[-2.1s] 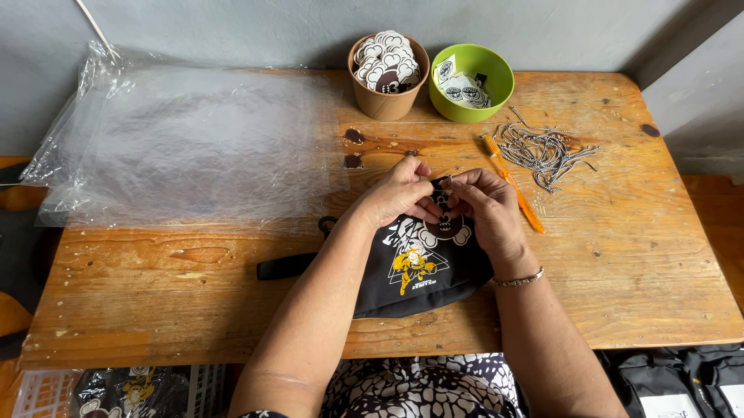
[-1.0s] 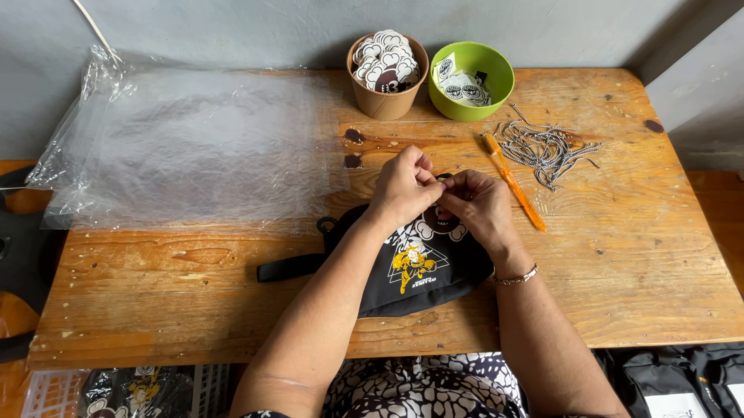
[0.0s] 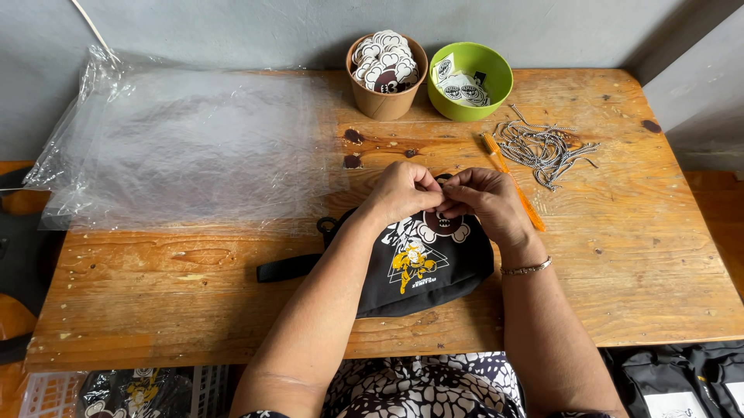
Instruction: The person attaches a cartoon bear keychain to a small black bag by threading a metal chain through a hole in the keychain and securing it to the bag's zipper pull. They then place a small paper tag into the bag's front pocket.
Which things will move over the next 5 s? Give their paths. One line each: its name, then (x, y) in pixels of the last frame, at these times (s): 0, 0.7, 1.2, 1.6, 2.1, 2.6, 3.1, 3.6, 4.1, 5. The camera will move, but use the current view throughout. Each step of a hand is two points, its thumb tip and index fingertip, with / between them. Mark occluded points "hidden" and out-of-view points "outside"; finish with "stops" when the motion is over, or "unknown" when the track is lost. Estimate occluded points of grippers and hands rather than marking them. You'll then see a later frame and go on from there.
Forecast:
black printed zipper pouch: (416, 260) (417, 261) (416, 261) (416, 260) (416, 260) (417, 257) (417, 255) (417, 254) (425, 240) (421, 239)
brown and white cartoon skull keychain tag: (443, 219) (453, 220) (449, 222) (449, 224) (449, 224) (445, 219) (452, 217) (452, 226) (471, 221) (457, 220)
left hand: (445, 200)/(440, 194) (447, 203)/(443, 182) (440, 189)/(445, 182) (444, 188)/(447, 185) (441, 187)/(443, 187) (436, 184)/(439, 186) (434, 202)/(443, 197) (422, 207)/(426, 184) (455, 237)/(426, 198) (401, 218)/(401, 175)
right hand: (445, 189)/(446, 189) (447, 195)/(448, 188) (446, 185)/(446, 181) (446, 186)/(442, 183) (445, 185)/(442, 183) (452, 208)/(451, 200) (480, 203)/(470, 199) (468, 212)/(475, 194) (478, 202)/(493, 182) (436, 207)/(434, 200)

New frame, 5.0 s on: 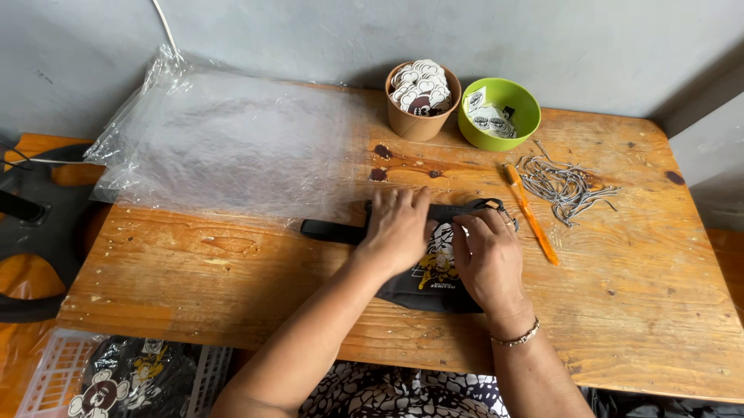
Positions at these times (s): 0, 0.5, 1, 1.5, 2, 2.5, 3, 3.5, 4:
left hand: (420, 232)/(425, 192) (411, 208)/(407, 202) (415, 207)/(405, 204) (422, 202)/(415, 200) (423, 198)/(413, 196) (417, 207)/(415, 200) (421, 234)/(434, 206) (422, 235)/(426, 203) (409, 241)/(424, 196)
right hand: (455, 226)/(454, 219) (399, 258)/(416, 228) (390, 257)/(410, 227) (494, 190)/(486, 189) (448, 207)/(470, 227) (448, 214)/(465, 201) (434, 257)/(436, 204) (423, 264)/(430, 214) (433, 264)/(430, 220)

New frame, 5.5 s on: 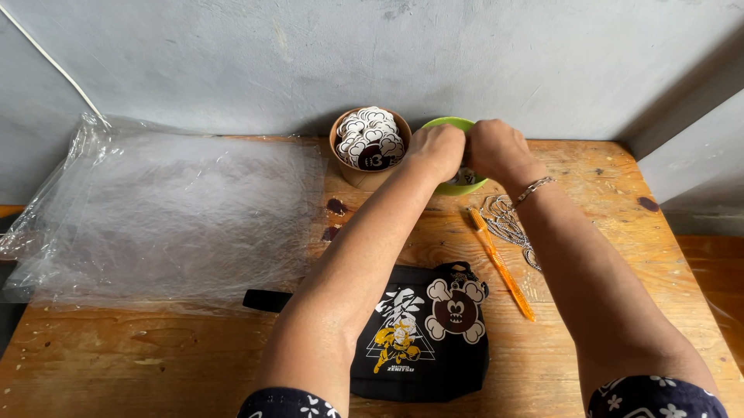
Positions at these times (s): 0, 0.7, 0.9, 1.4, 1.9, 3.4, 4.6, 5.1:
black printed zipper pouch: (409, 333) (409, 333) (409, 333) (409, 333) (409, 333) (409, 333) (407, 353) (415, 342)
small square white logo tag: hidden (465, 148) (461, 143) (422, 239) (387, 324) (386, 353) (359, 351) (370, 332)
left hand: (460, 153)/(451, 148) (452, 146)/(450, 146) (447, 143)/(452, 138) (404, 233)/(407, 229) (380, 309)/(383, 312) (374, 398)/(359, 366) (344, 357)/(319, 325) (370, 292)/(342, 282)
right hand: (461, 147)/(474, 151) (475, 146)/(470, 140) (477, 141)/(473, 134) (437, 240)/(430, 234) (407, 339)/(399, 321) (389, 370)/(390, 343) (443, 304)/(456, 281) (432, 295)/(436, 280)

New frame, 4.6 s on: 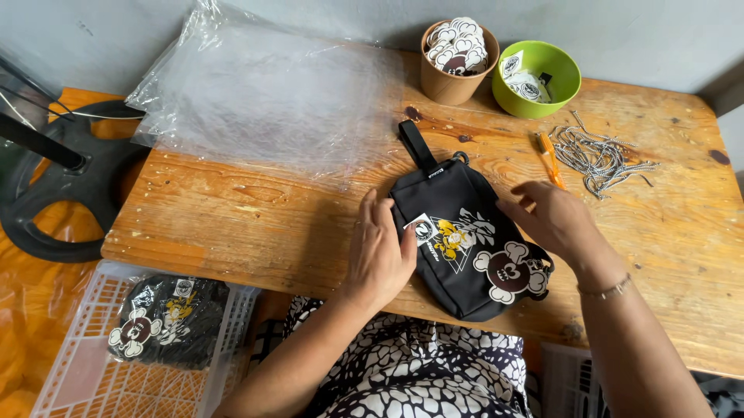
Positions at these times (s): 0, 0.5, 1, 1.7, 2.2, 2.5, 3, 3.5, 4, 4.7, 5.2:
black printed zipper pouch: (464, 239) (465, 243) (476, 242) (469, 243) (474, 230) (472, 234) (475, 210) stops
small square white logo tag: (422, 230) (426, 229) (426, 229) (426, 229) (426, 229) (426, 229) (426, 229) (442, 188) (445, 192) (448, 185) (451, 184)
left hand: (412, 227)/(393, 199) (434, 189)/(407, 181) (462, 183)/(444, 178) (472, 186)/(457, 180) (468, 171)/(450, 168) (466, 172)/(446, 160) (438, 141)/(429, 150) (451, 186)/(438, 170) (443, 168)/(437, 168) (451, 184)/(421, 171) (456, 179)/(441, 174)
right hand: (502, 206)/(514, 194) (487, 207)/(491, 197) (501, 207)/(502, 197) (456, 116)/(452, 154) (516, 131)/(478, 161) (484, 193)/(478, 182) (499, 172)/(500, 168) stops

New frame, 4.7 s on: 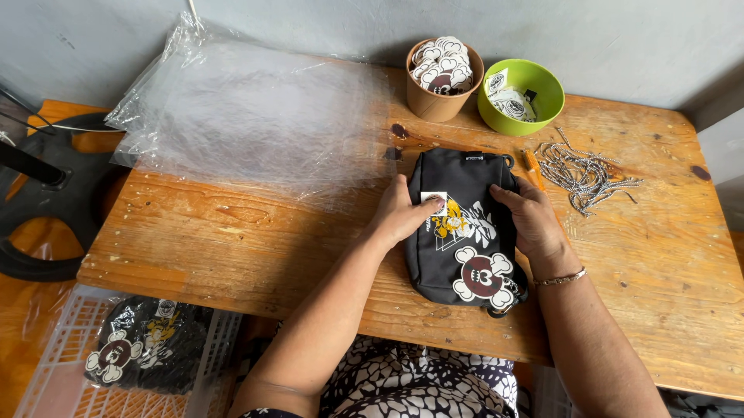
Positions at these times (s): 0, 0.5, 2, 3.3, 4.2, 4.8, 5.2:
left hand: (437, 204)/(408, 189) (443, 199)/(428, 193) (441, 196)/(418, 200) (431, 204)/(408, 186) (429, 190)/(409, 182) (415, 180)/(412, 191) (415, 186)/(415, 194)
right hand: (483, 187)/(489, 185) (484, 188)/(491, 186) (480, 191)/(485, 188) (450, 222)/(446, 209) (441, 209)/(428, 197) (436, 229)/(429, 203) (427, 226)/(424, 193)

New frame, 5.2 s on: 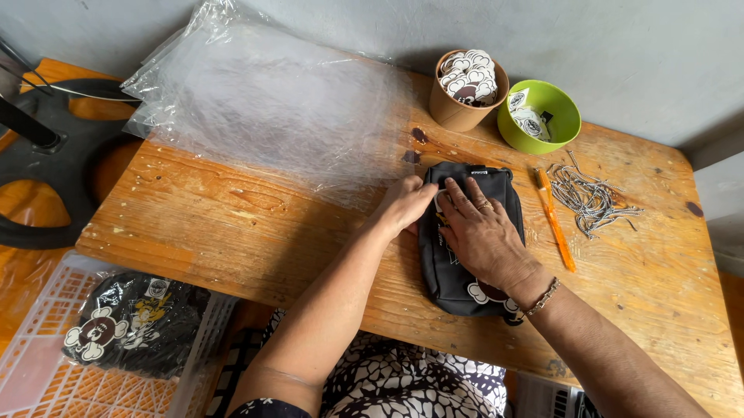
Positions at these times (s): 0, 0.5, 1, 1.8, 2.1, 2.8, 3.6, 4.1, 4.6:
black printed zipper pouch: (471, 238) (468, 241) (465, 242) (451, 243) stops
left hand: (433, 190)/(429, 198) (429, 194)/(423, 197) (430, 193)/(422, 196) (423, 186)/(418, 177) (424, 194)/(429, 173) (422, 178)/(422, 182) (345, 218)/(330, 208) (367, 150)/(347, 145) (370, 130)/(365, 153)
right hand: (441, 230)/(441, 198) (433, 234)/(435, 207) (432, 237)/(438, 223) (446, 224)/(441, 194) (445, 225)/(439, 195) (459, 223)/(448, 199) (420, 251)/(413, 230) (446, 225)/(442, 207) (512, 203)/(507, 190)

